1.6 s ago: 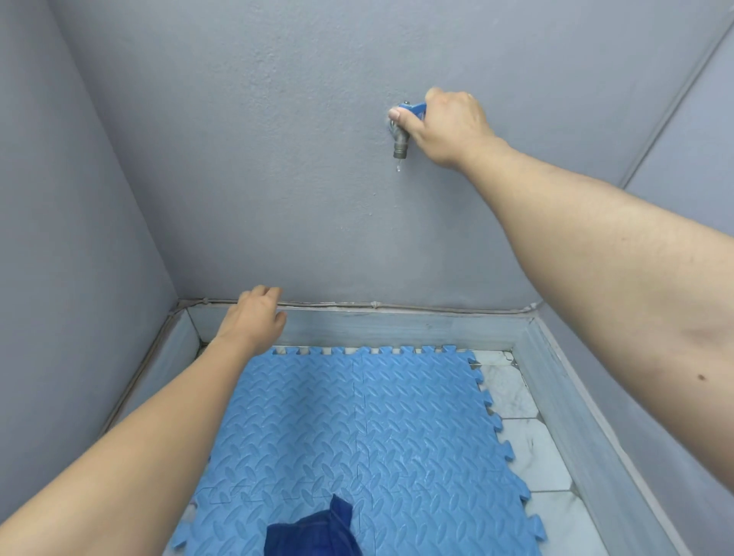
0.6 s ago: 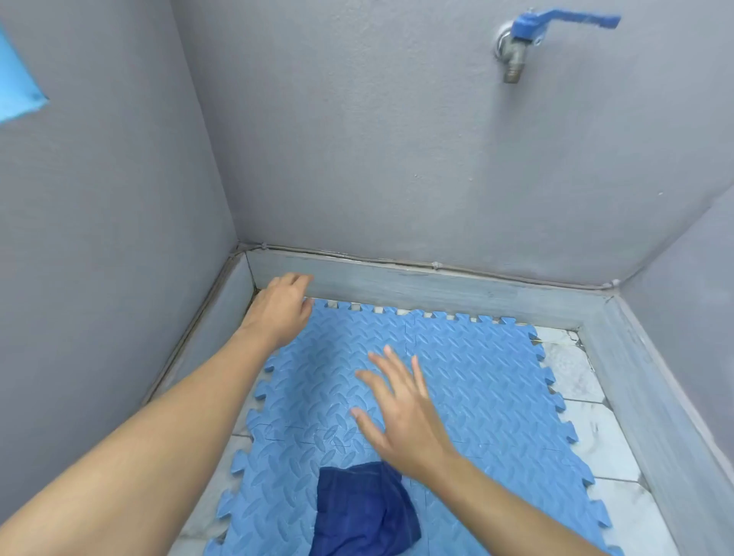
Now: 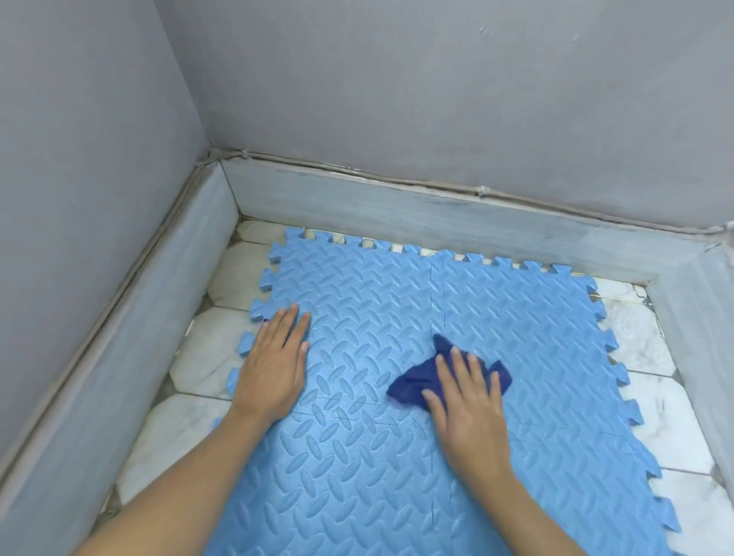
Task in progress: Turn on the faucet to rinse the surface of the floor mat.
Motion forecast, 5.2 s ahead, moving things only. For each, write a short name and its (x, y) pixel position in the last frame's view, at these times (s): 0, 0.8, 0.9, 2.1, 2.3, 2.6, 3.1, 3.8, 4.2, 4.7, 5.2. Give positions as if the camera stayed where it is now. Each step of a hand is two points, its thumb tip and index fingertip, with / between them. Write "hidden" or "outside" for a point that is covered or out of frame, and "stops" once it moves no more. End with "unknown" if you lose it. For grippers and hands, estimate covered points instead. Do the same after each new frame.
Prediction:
dark blue rag: (447, 376) (506, 277) (512, 285) (415, 516) (541, 448) (505, 448) outside outside outside (631, 449) outside
left hand: (304, 342)/(303, 318) (301, 343)/(296, 312) (302, 343)/(297, 311) (315, 347)/(300, 309) (316, 348)/(299, 309) (316, 363)/(297, 320) (305, 421)/(278, 361) (307, 418)/(280, 358) (316, 425)/(293, 374) (317, 428)/(301, 375) (311, 426)/(301, 378)
right hand: (428, 385)/(438, 362) (492, 281)/(504, 267) (500, 290)/(514, 277) (419, 526)/(398, 503) (528, 459)/(523, 428) (476, 451)/(476, 422) outside outside/(423, 526) outside (611, 438)/(586, 411) outside

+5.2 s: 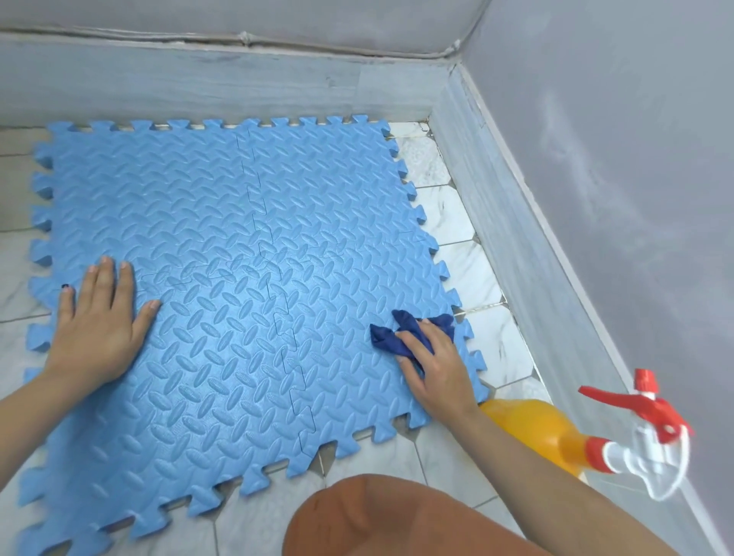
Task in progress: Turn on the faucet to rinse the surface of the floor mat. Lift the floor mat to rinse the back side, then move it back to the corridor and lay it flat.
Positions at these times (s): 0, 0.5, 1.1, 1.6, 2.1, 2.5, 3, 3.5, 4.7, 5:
blue foam floor mat: (270, 273) (270, 273) (270, 273) (270, 273) (270, 276) (262, 279) (252, 250) (208, 40) (231, 20) (226, 11)
dark blue rag: (411, 335) (416, 373) (437, 487) (428, 470) (428, 470) (428, 470) (428, 470) hidden hidden hidden
left hand: (151, 305)/(122, 268) (213, 309)/(186, 278) (305, 334)/(298, 290) (99, 229)/(31, 214) (59, 229)/(53, 245) (62, 233)/(51, 251) outside outside outside outside
right hand: (405, 353)/(405, 335) (405, 375)/(404, 358) (433, 476)/(440, 470) (419, 251)/(438, 240) (411, 198)/(427, 222) (408, 195)/(419, 219) (434, 164)/(445, 192) (496, 6)/(480, 54) outside outside

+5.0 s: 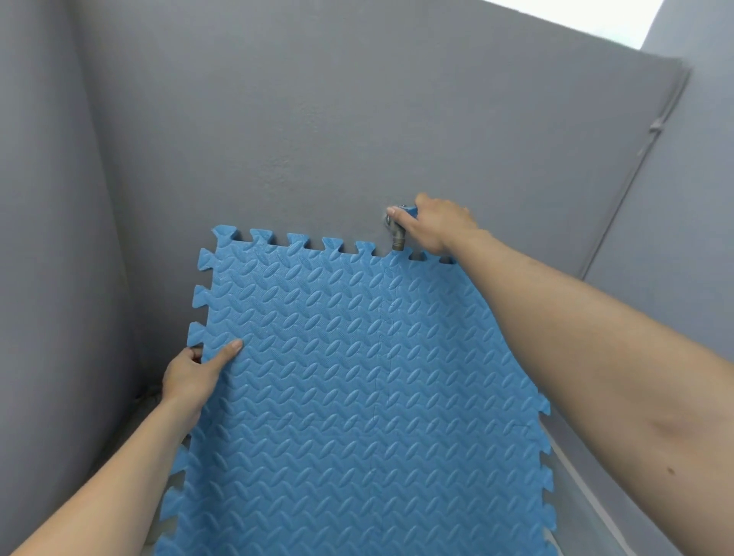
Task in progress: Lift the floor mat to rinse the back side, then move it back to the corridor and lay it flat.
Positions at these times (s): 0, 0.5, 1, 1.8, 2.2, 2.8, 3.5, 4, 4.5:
blue foam floor mat: (369, 413) (374, 413) (383, 419) (386, 426) (305, 425) (367, 418) (341, 426) (391, 459) (369, 457)
blue faucet lever handle: (412, 212) (408, 209) (408, 209) (409, 209) (411, 211) (427, 213) (427, 213) (427, 213) (407, 215)
left hand: (242, 341)/(224, 348) (243, 341)/(222, 347) (255, 343)/(233, 350) (255, 338)/(224, 343) (159, 339)/(141, 341) (243, 332)/(206, 337) (200, 336)/(170, 340) (266, 364)/(240, 375) (243, 369)/(220, 379)
right hand: (391, 205)/(418, 218) (385, 205)/(417, 217) (389, 208)/(422, 219) (392, 209)/(425, 225) (393, 209)/(430, 224) (410, 367)/(446, 350) (477, 433)/(494, 403) (373, 383)/(382, 354) (409, 201)/(418, 208)

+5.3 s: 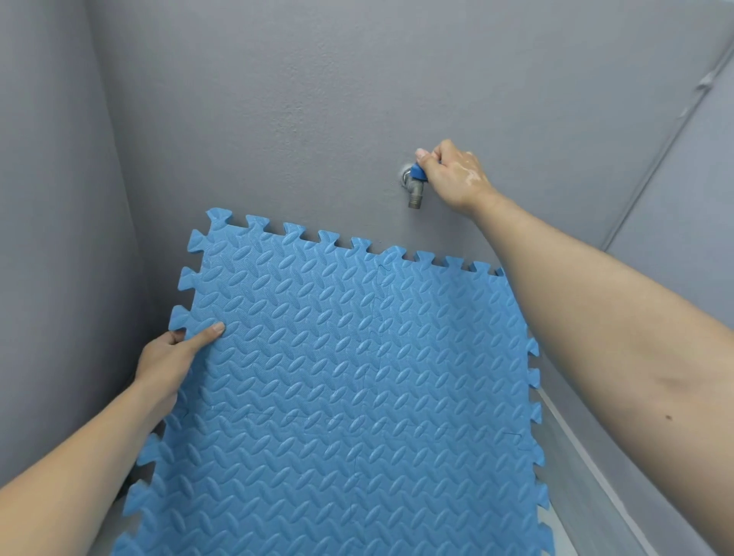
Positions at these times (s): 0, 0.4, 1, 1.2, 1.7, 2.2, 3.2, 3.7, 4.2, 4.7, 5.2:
blue foam floor mat: (356, 410) (359, 410) (353, 416) (357, 419) (368, 435) (371, 401) hidden hidden hidden hidden hidden
blue faucet lever handle: (423, 171) (445, 168) (445, 168) (445, 168) (445, 168) (445, 168) (445, 168) (445, 168) hidden hidden hidden
left hand: (224, 320)/(198, 326) (225, 318)/(192, 323) (225, 323)/(200, 331) (226, 321)/(205, 337) (196, 350)/(195, 345) (199, 228)/(181, 234) unknown
right hand: (423, 149)/(434, 168) (423, 182)/(450, 147) (509, 370)/(520, 377) (518, 371)/(531, 379) (583, 382)/(582, 399) (629, 357)/(624, 338) unknown

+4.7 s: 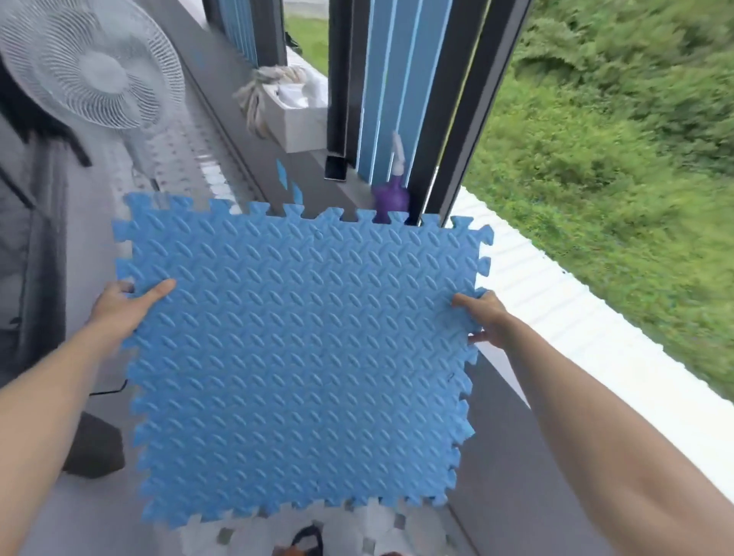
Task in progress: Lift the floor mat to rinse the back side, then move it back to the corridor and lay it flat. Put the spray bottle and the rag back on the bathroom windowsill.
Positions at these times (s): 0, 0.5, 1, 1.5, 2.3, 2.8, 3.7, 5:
blue foam floor mat: (307, 355) (263, 376) (269, 425) (274, 432) (276, 448) stops
left hand: (176, 277)/(157, 289) (131, 356)/(94, 381) (188, 421)/(184, 428) (211, 434)/(177, 432) (222, 455)/(195, 431) (248, 445)/(233, 425) (347, 389)/(346, 383) outside
right hand: (449, 300)/(460, 299) (353, 298)/(372, 291) (329, 363)/(344, 357) (324, 383)/(322, 361) (316, 408)/(316, 377) (305, 413)/(307, 386) (397, 472)/(418, 449) outside

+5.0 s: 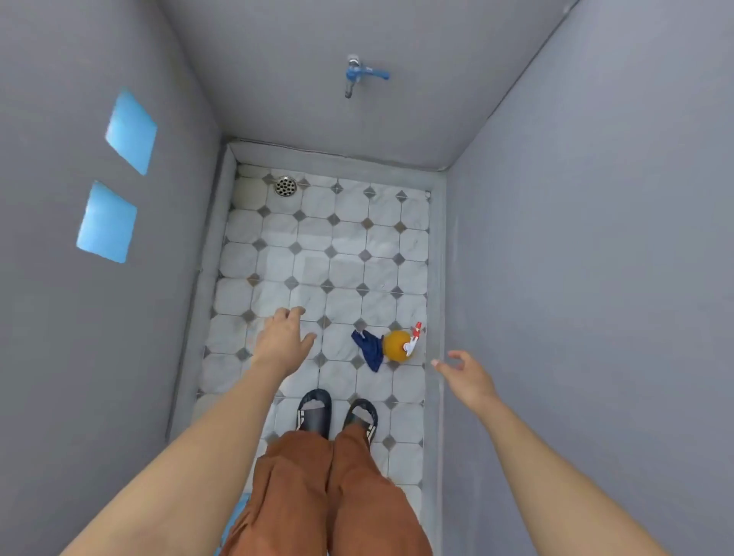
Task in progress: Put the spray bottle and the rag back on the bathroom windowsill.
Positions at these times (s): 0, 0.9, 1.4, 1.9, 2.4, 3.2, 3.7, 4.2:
dark blue rag: (369, 349) (372, 350) (371, 313) outside outside outside outside outside
orange spray bottle with red trigger: (400, 344) (403, 341) (420, 317) (514, 1) outside outside outside outside
left hand: (312, 331)/(299, 308) (371, 352)/(365, 342) (377, 306)/(371, 306) outside outside outside outside outside
right hand: (433, 361)/(448, 356) (407, 333)/(402, 337) (430, 298)/(420, 311) outside outside outside outside outside

